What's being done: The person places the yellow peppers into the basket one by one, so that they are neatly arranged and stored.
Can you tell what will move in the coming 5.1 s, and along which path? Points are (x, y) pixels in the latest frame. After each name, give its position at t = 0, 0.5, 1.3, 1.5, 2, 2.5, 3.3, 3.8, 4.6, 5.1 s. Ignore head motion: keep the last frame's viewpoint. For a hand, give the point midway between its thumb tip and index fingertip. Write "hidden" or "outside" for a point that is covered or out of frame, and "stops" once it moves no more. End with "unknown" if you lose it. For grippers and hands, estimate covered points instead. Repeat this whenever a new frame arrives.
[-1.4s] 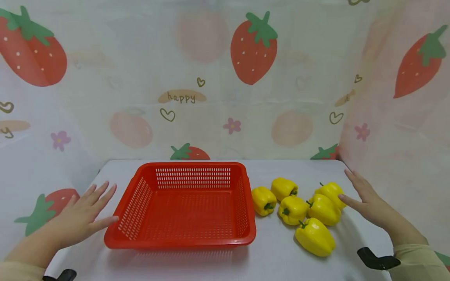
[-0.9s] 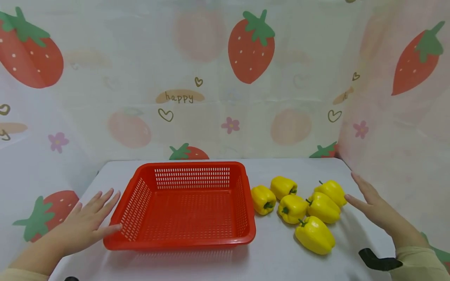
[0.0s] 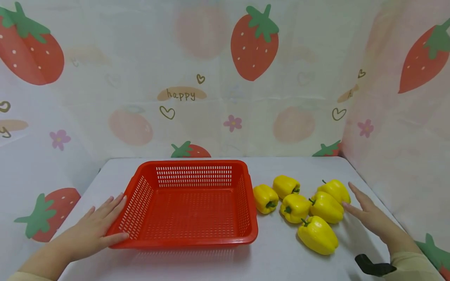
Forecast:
yellow bell pepper: (328, 208) (328, 208) (328, 208) (328, 208) (328, 208) (323, 209) (321, 208) (323, 207) (325, 200) (326, 194)
right hand: (334, 189) (332, 193) (324, 199) (323, 201) (322, 204) (316, 204) (313, 202) (315, 202) (318, 196) (319, 189)

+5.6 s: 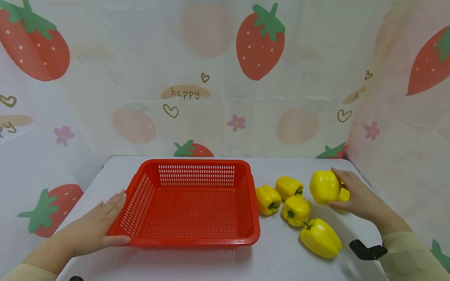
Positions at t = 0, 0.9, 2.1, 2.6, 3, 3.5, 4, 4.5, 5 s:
yellow bell pepper: (325, 187) (306, 176) (276, 169) (267, 164) (260, 163) (245, 159) (232, 160) (218, 165) (206, 173)
right hand: (318, 183) (301, 171) (275, 165) (266, 161) (257, 160) (243, 158) (231, 158) (218, 163) (208, 171)

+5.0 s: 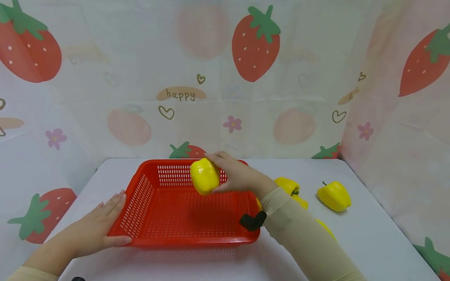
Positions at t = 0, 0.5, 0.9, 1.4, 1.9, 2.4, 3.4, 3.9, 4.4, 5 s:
yellow bell pepper: (205, 176) (204, 182) (205, 185) (153, 226) stops
right hand: (206, 172) (205, 176) (204, 178) (206, 179) (213, 175) (227, 169) (258, 171) (277, 173) (292, 180) (304, 187)

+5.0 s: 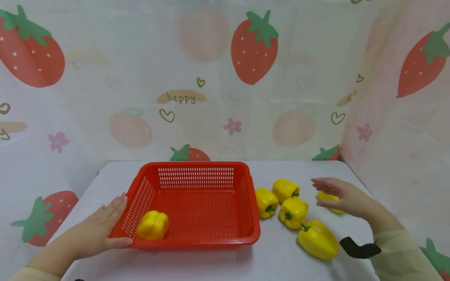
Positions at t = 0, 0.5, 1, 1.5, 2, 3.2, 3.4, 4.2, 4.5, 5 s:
right hand: (304, 189) (309, 201) (311, 210) (311, 218) (309, 223) (306, 226) (306, 227) (308, 227) (309, 225) (311, 217)

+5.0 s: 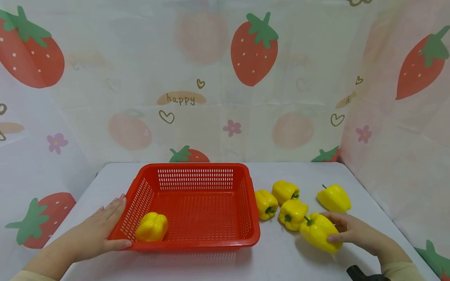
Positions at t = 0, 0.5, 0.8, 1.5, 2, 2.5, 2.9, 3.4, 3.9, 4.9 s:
yellow bell pepper: (321, 233) (322, 224) (320, 219) (310, 203) (299, 190) (285, 184) (275, 181) (261, 177) (245, 180) (222, 189)
right hand: (311, 218) (313, 211) (311, 207) (303, 193) (293, 182) (279, 176) (269, 173) (256, 171) (241, 174) (219, 183)

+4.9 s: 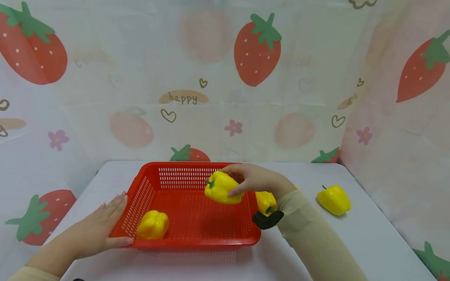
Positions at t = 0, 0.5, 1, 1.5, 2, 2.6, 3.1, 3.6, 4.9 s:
yellow bell pepper: (224, 188) (217, 193) (216, 195) (216, 198) (221, 214) stops
right hand: (220, 183) (214, 186) (212, 190) (212, 191) (214, 188) (222, 181) (232, 177) (247, 172) (279, 184)

